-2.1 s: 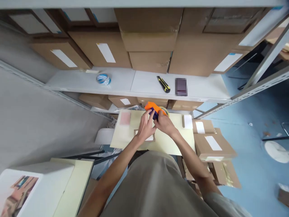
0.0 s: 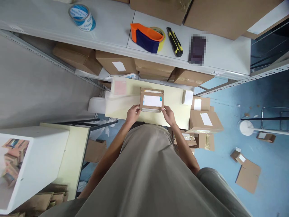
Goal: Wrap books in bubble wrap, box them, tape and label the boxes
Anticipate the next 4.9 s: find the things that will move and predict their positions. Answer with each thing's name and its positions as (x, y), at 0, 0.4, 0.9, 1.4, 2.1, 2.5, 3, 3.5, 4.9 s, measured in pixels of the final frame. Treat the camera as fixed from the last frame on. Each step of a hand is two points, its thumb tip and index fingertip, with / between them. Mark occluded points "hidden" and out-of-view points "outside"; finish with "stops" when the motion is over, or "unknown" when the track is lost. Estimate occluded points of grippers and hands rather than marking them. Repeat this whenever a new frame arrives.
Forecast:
small cardboard box: (152, 100) (165, 107) (150, 102) (148, 107) stops
pink book in bubble wrap: (120, 87) (120, 87) (120, 87) (120, 87) (120, 87) (120, 87) (119, 84) hidden (150, 103)
left hand: (140, 111)/(143, 107) (154, 119)/(157, 116) (141, 110)/(141, 107) unknown
right hand: (162, 109)/(162, 107) (177, 114)/(175, 114) (159, 110)/(161, 110) (157, 108)/(158, 106) (159, 110)/(159, 113) (161, 108)/(162, 110) (160, 109)/(160, 111) (153, 105)/(153, 106) (154, 101)/(149, 98)

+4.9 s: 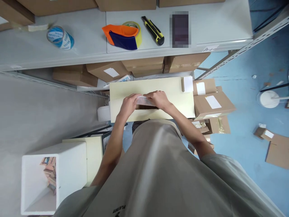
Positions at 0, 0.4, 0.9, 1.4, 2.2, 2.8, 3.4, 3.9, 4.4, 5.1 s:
orange and blue tape dispenser: (122, 36) (122, 36) (122, 36) (122, 36) (122, 36) (122, 36) (121, 35) (122, 35) (146, 99) (148, 111)
left hand: (138, 99)/(142, 96) (139, 102)/(143, 100) (139, 106)/(143, 103) (140, 110)/(136, 100) (141, 108)/(139, 104) (141, 106)/(141, 103) (126, 74)/(131, 71) (128, 81)/(131, 76) (143, 111)/(142, 110) (136, 108)/(138, 108)
right hand: (148, 97)/(143, 96) (150, 100)/(147, 101) (150, 103)/(149, 104) (158, 102)/(157, 98) (157, 102)/(155, 102) (160, 102)/(157, 101) (133, 54)/(128, 44) (126, 48)/(127, 38) (142, 108)/(146, 103) (148, 118)/(151, 114)

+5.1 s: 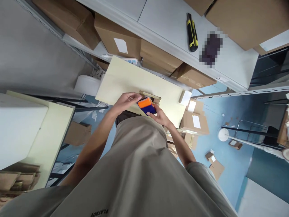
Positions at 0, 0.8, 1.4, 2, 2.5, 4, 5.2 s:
orange and blue tape dispenser: (147, 106) (159, 107) (146, 97) (147, 97) (153, 98) (168, 108) (164, 27)
small cardboard box: (150, 98) (150, 98) (150, 98) (141, 99) (143, 99) (151, 101) (152, 101)
left hand: (142, 97)/(142, 98) (133, 97)/(133, 99) (136, 95)/(136, 98) (140, 98)/(136, 92) (141, 101)/(144, 98) (142, 103)/(146, 97) (140, 90)/(140, 84)
right hand: (147, 113)/(150, 110) (155, 107)/(166, 110) (136, 94)/(149, 97) (137, 94)/(148, 97) (142, 97)/(153, 98) (163, 110)/(165, 110) (176, 60)/(180, 49)

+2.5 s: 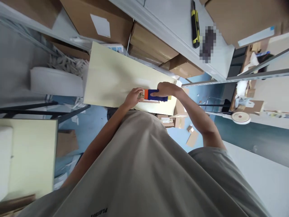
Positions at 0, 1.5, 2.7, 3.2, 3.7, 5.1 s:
orange and blue tape dispenser: (156, 95) (165, 100) (165, 17) stops
small cardboard box: (143, 95) (152, 97) (155, 98) (151, 97) (152, 98) (152, 89)
left hand: (142, 99)/(144, 95) (144, 101)/(146, 94) (143, 88)/(142, 81) (144, 99)/(142, 96) (144, 100)/(144, 98) (142, 97)/(141, 97)
right hand: (150, 96)/(159, 96) (165, 104)/(166, 104) (183, 57)/(186, 45) (156, 96)/(156, 95) (160, 98)/(156, 95) (159, 103)/(158, 98)

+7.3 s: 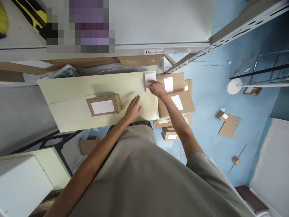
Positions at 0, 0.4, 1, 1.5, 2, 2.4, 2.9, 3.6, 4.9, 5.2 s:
white label with yellow corner mark: (150, 81) (150, 78) (151, 77) (169, 59) (115, 117) (83, 134) (64, 155) (63, 152) (77, 152) (74, 145)
left hand: (141, 106)/(141, 96) (150, 95)/(148, 83) (153, 90)/(148, 78) (154, 91)/(150, 79) (107, 126)/(111, 126) (68, 150)/(74, 150) (55, 162)/(60, 160) (66, 156)/(69, 156) unknown
right hand: (151, 88)/(148, 87) (152, 65)/(151, 68) (151, 65)/(149, 65) (164, 66)/(161, 67) (126, 114)/(129, 115) (90, 128)/(100, 127) (61, 154)/(68, 150) (63, 161)/(68, 161) (74, 158)/(83, 156) (73, 152)/(81, 148)

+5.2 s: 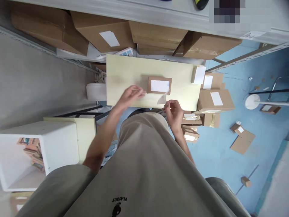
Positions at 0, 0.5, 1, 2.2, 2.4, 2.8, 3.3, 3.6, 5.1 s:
white label with yellow corner mark: (162, 100) (152, 90) (152, 97) (158, 85) stops
right hand: (167, 103)/(166, 104) (146, 109)/(144, 107) (167, 95)/(166, 97) (168, 86)/(167, 88) (168, 86)/(167, 88) (168, 86)/(167, 88) (168, 86)/(167, 89) (167, 87)/(163, 86) (153, 89)/(150, 83)

